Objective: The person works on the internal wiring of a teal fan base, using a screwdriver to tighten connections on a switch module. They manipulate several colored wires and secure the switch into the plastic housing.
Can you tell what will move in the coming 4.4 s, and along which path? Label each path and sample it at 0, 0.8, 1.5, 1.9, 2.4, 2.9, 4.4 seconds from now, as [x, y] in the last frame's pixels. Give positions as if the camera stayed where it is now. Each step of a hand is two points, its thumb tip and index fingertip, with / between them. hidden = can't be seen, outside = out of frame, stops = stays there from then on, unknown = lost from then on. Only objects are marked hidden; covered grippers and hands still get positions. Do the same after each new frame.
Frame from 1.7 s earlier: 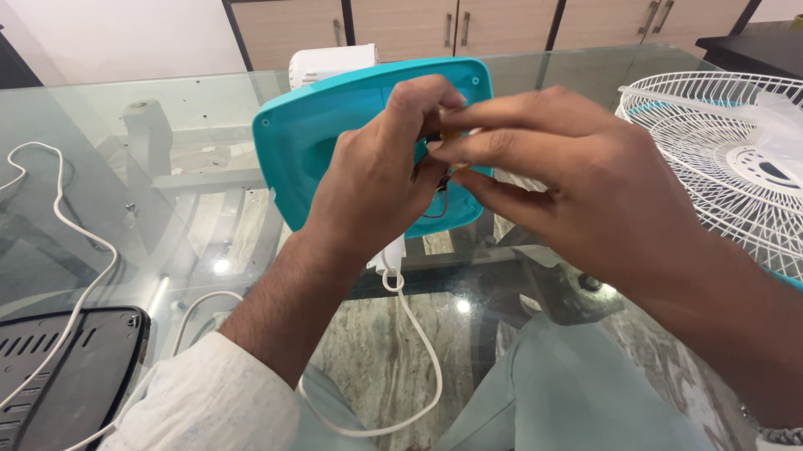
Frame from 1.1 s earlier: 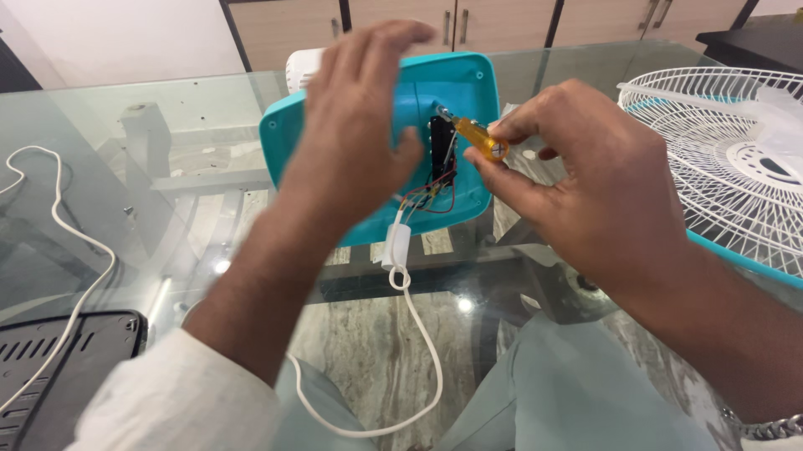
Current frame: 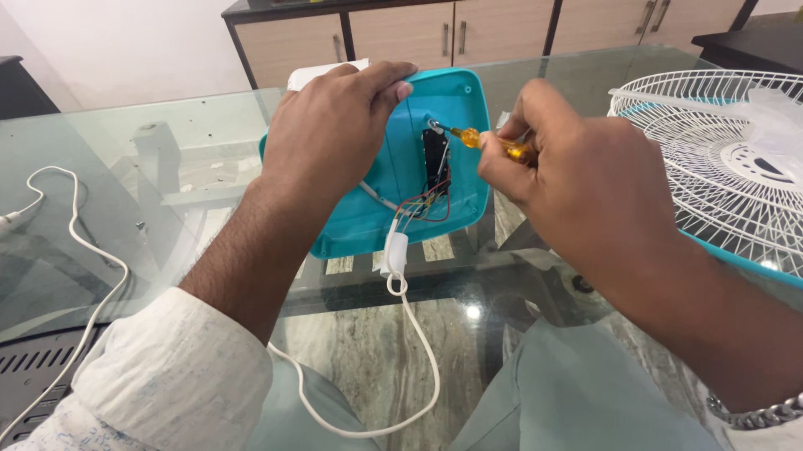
yellow-handled screwdriver: [479, 140] [469, 151] [469, 162] [469, 159] [466, 150] [480, 131] [466, 164]
right hand: [480, 142]/[517, 133] [480, 169]/[482, 153] [456, 170]/[473, 182] [461, 149]/[449, 169] [455, 164]/[466, 146] [487, 149]/[482, 115] [457, 171]/[457, 186]

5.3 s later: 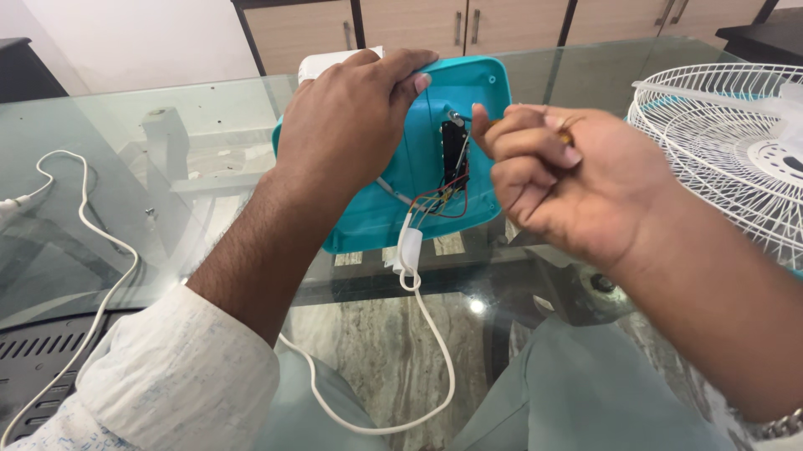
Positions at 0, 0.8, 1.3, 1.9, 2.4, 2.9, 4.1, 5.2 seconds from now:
yellow-handled screwdriver: [502, 125] [489, 141] [498, 131] [489, 140] [497, 135] [490, 147] [488, 141] [485, 138]
right hand: [524, 131]/[497, 117] [506, 161]/[522, 169] [508, 127]/[490, 123] [495, 152]/[503, 162] [514, 135]/[486, 129] [492, 156]/[486, 161] [504, 141]/[511, 157] [493, 130]/[511, 150]

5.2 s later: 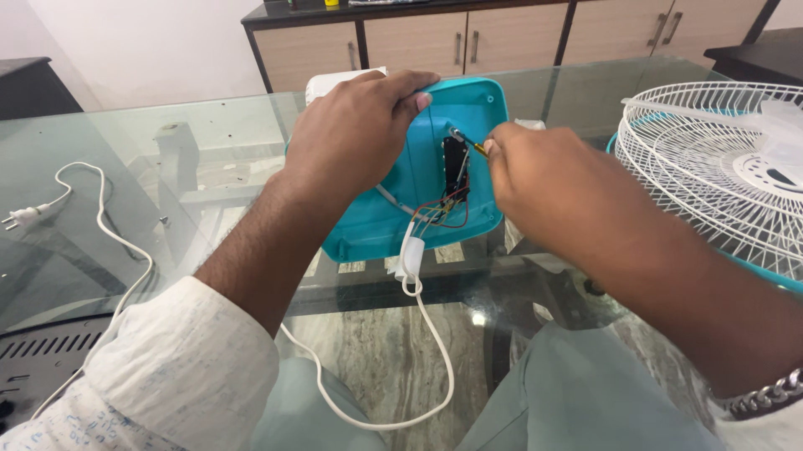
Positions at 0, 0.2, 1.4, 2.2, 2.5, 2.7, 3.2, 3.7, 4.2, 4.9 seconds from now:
yellow-handled screwdriver: [483, 150] [480, 149] [479, 152] [512, 175] [505, 171] [505, 160] [541, 217] [571, 221] stops
left hand: [423, 96]/[429, 77] [424, 95]/[430, 76] [428, 96]/[432, 75] [395, 92]/[400, 73] [419, 147]/[403, 116] [397, 173]/[375, 188] [160, 217]/[155, 203] [174, 217]/[176, 207] [175, 229]/[148, 200] [446, 224]/[413, 215]
right hand: [490, 143]/[507, 162] [488, 161]/[506, 170] [480, 171]/[481, 153] [471, 214]/[489, 191] [465, 206]/[486, 191] [503, 164]/[484, 178] [524, 221]/[530, 203] [534, 191]/[545, 177] [515, 191]/[528, 176] [466, 210]/[430, 212]

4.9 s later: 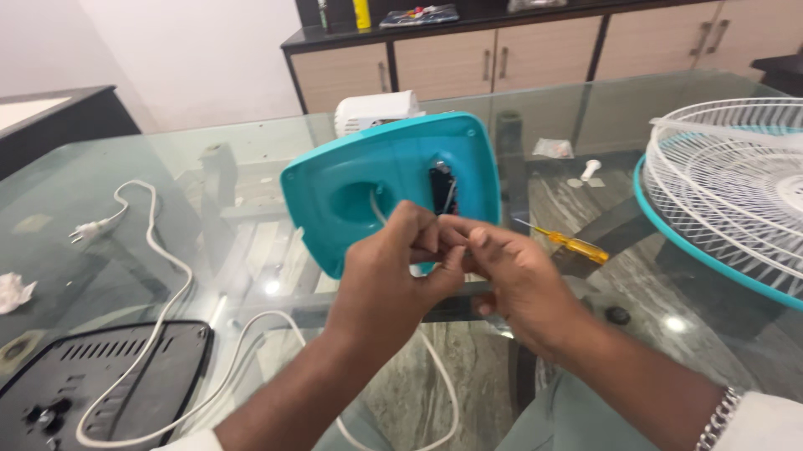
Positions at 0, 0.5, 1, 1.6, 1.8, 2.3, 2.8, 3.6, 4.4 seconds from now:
teal fan base: [394, 194] [394, 194] [394, 194] [403, 192] [405, 191] stops
small metal screw: hidden [489, 215] hidden hidden hidden hidden [472, 239] [468, 241] [465, 237]
left hand: [462, 251]/[428, 242] [484, 227]/[461, 203] [474, 237]/[429, 195] [451, 239]/[435, 204] [453, 237]/[438, 209] [454, 234]/[441, 211] [455, 236]/[443, 210] [459, 233]/[445, 202] [461, 232]/[446, 201]
right hand: [484, 235]/[448, 235] [505, 209]/[486, 206] [531, 154]/[521, 179] [495, 218]/[516, 198] [491, 224]/[526, 216] [511, 216]/[499, 223] [483, 253]/[481, 235] [477, 251]/[477, 242] [473, 248]/[473, 237]

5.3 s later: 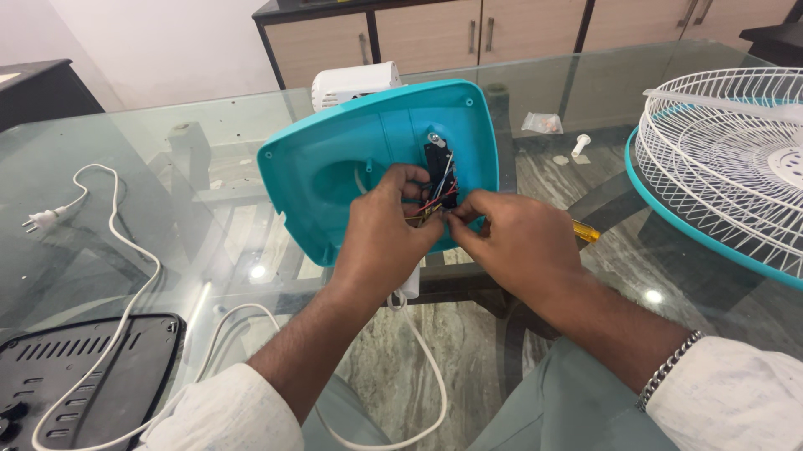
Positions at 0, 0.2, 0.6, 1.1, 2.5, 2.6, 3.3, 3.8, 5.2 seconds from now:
left hand: [441, 217]/[425, 179] [440, 220]/[426, 179] [441, 219]/[427, 178] [440, 219]/[426, 178] [438, 222]/[427, 178] [439, 221]/[428, 177] [454, 238]/[423, 169] [449, 226]/[430, 162] [446, 222]/[420, 160]

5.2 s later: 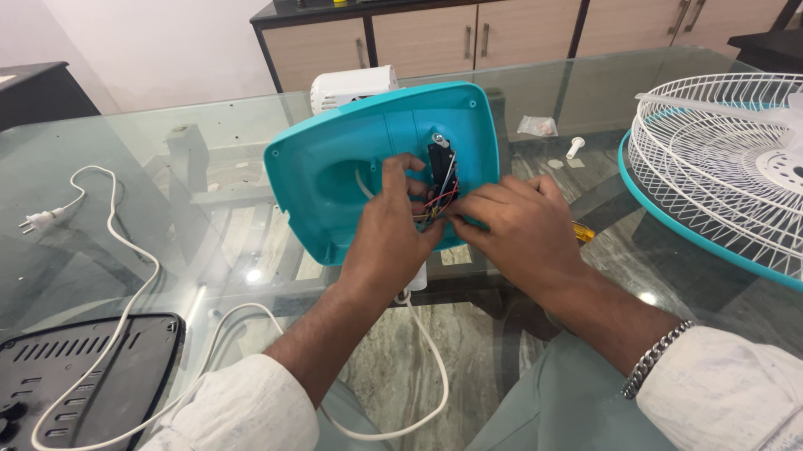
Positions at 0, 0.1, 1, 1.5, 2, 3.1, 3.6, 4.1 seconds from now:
left hand: [444, 222]/[417, 161] [444, 222]/[417, 162] [444, 220]/[419, 165] [442, 216]/[415, 168] [441, 216]/[411, 169] [445, 219]/[415, 174] [416, 191]/[372, 162] [378, 259]/[390, 244]
right hand: [455, 227]/[460, 215] [455, 228]/[459, 215] [457, 234]/[465, 220] [454, 231]/[456, 218] [453, 226]/[457, 216] [461, 226]/[461, 212] [451, 259]/[449, 243] [438, 256]/[425, 231]

